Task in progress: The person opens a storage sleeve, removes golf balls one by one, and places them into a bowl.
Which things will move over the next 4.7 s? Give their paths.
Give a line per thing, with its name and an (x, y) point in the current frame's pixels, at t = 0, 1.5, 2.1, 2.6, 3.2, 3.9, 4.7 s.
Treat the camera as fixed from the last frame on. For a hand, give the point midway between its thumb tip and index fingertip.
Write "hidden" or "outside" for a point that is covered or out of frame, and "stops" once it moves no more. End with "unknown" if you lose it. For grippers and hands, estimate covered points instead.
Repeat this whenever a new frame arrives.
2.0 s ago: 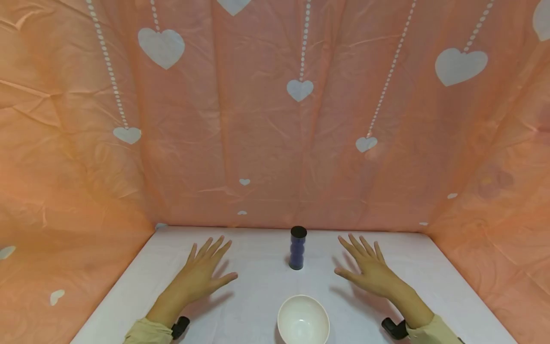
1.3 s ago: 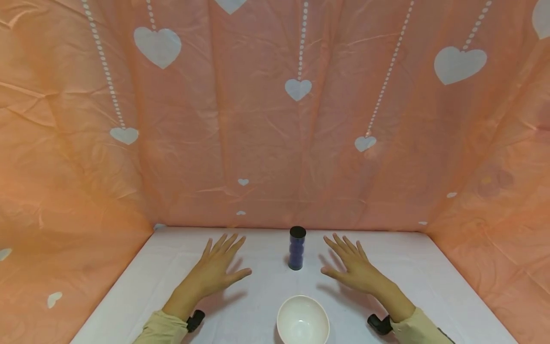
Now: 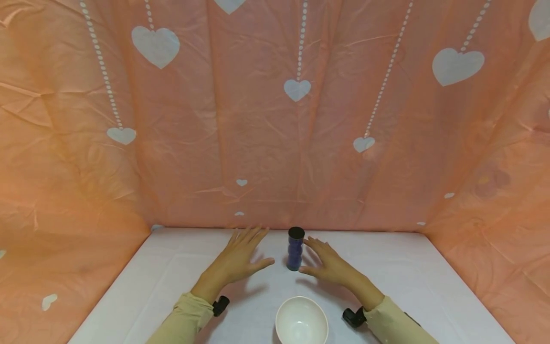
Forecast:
clear plastic tube with black base: (295, 251) (294, 252) (297, 251) (301, 253) (303, 255) (306, 259) (306, 260)
black round cap: (297, 232) (296, 233) (293, 235) (289, 241) (284, 248) (285, 252) (284, 254)
blue golf ball: (296, 243) (295, 243) (295, 244) (295, 248) (292, 252) (293, 255) (293, 256)
blue golf ball: (295, 253) (294, 253) (298, 252) (302, 254) (303, 256) (305, 259) (305, 261)
blue golf ball: (294, 262) (293, 261) (301, 259) (309, 259) (314, 259) (316, 262) (318, 263)
right hand: (298, 255) (289, 257) (294, 254) (297, 256) (302, 259) (305, 263) (305, 264)

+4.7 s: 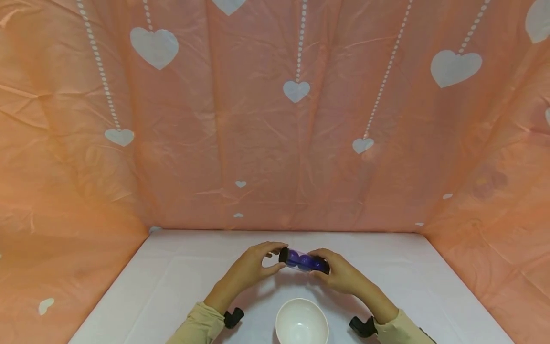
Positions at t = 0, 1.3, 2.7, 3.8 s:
black round cap: (284, 255) (283, 255) (281, 262) (278, 270)
blue golf ball: (292, 258) (292, 258) (290, 264) (287, 270)
left hand: (283, 255) (282, 256) (282, 265) (280, 274)

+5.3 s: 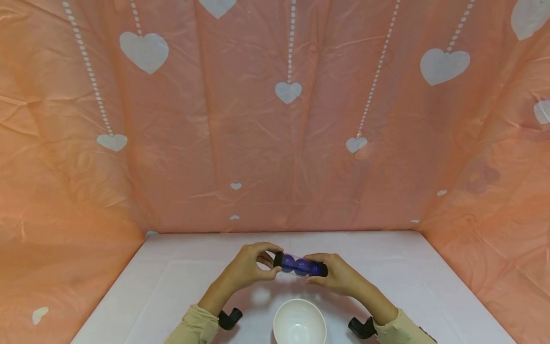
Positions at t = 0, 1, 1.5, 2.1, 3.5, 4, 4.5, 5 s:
black round cap: (278, 260) (281, 256) (280, 257) (280, 256) (272, 255) (267, 268) (265, 274) (262, 276)
blue golf ball: (315, 269) (317, 266) (318, 266) (319, 266) (322, 264) stops
left hand: (279, 261) (280, 258) (280, 260) (280, 258) (270, 258) (263, 270) (261, 277) (257, 278)

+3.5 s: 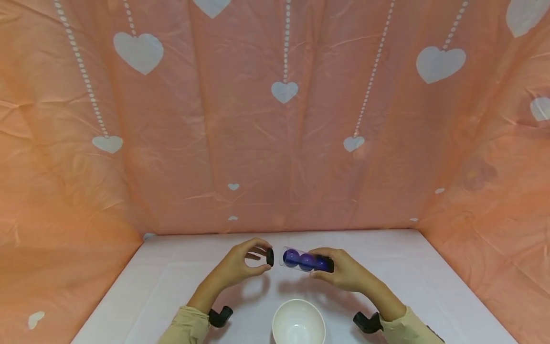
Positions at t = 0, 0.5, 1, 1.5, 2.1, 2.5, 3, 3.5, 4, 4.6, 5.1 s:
black round cap: (270, 256) (265, 269) (263, 274) (260, 277) (259, 278) (261, 282) stops
left hand: (268, 259) (261, 271) (260, 278) (256, 279) (253, 280) (262, 261) (275, 257) (279, 258) stops

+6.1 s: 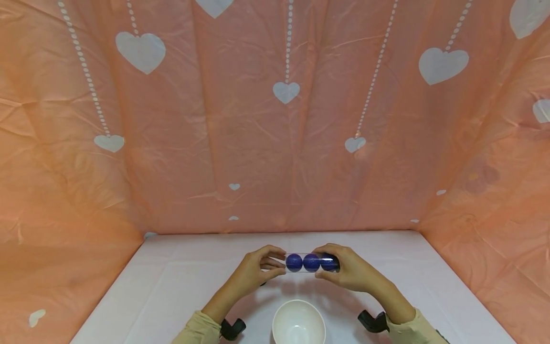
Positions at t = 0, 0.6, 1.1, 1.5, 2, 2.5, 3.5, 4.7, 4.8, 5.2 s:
blue golf ball: (294, 262) (288, 262) (289, 262) (288, 263) (287, 261) (286, 259) (280, 259) (279, 268) (279, 270) (280, 280)
left hand: (284, 264) (283, 264) (283, 264) (284, 264) (283, 263) (282, 262) (276, 261) (275, 270) (276, 271) (277, 281)

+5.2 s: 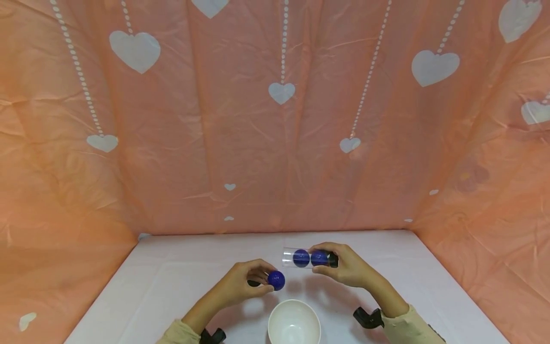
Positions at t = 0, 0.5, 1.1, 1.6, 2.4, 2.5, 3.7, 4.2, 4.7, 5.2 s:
blue golf ball: (276, 280) (279, 293) (283, 308) (284, 312) (293, 333) stops
blue golf ball: (301, 258) (301, 258) (300, 259) (300, 259) (301, 259) (301, 259) (298, 263) (297, 265) (296, 265) (292, 265)
left hand: (273, 281) (274, 295) (277, 308) (279, 311) (277, 295) (276, 288) (277, 265) stops

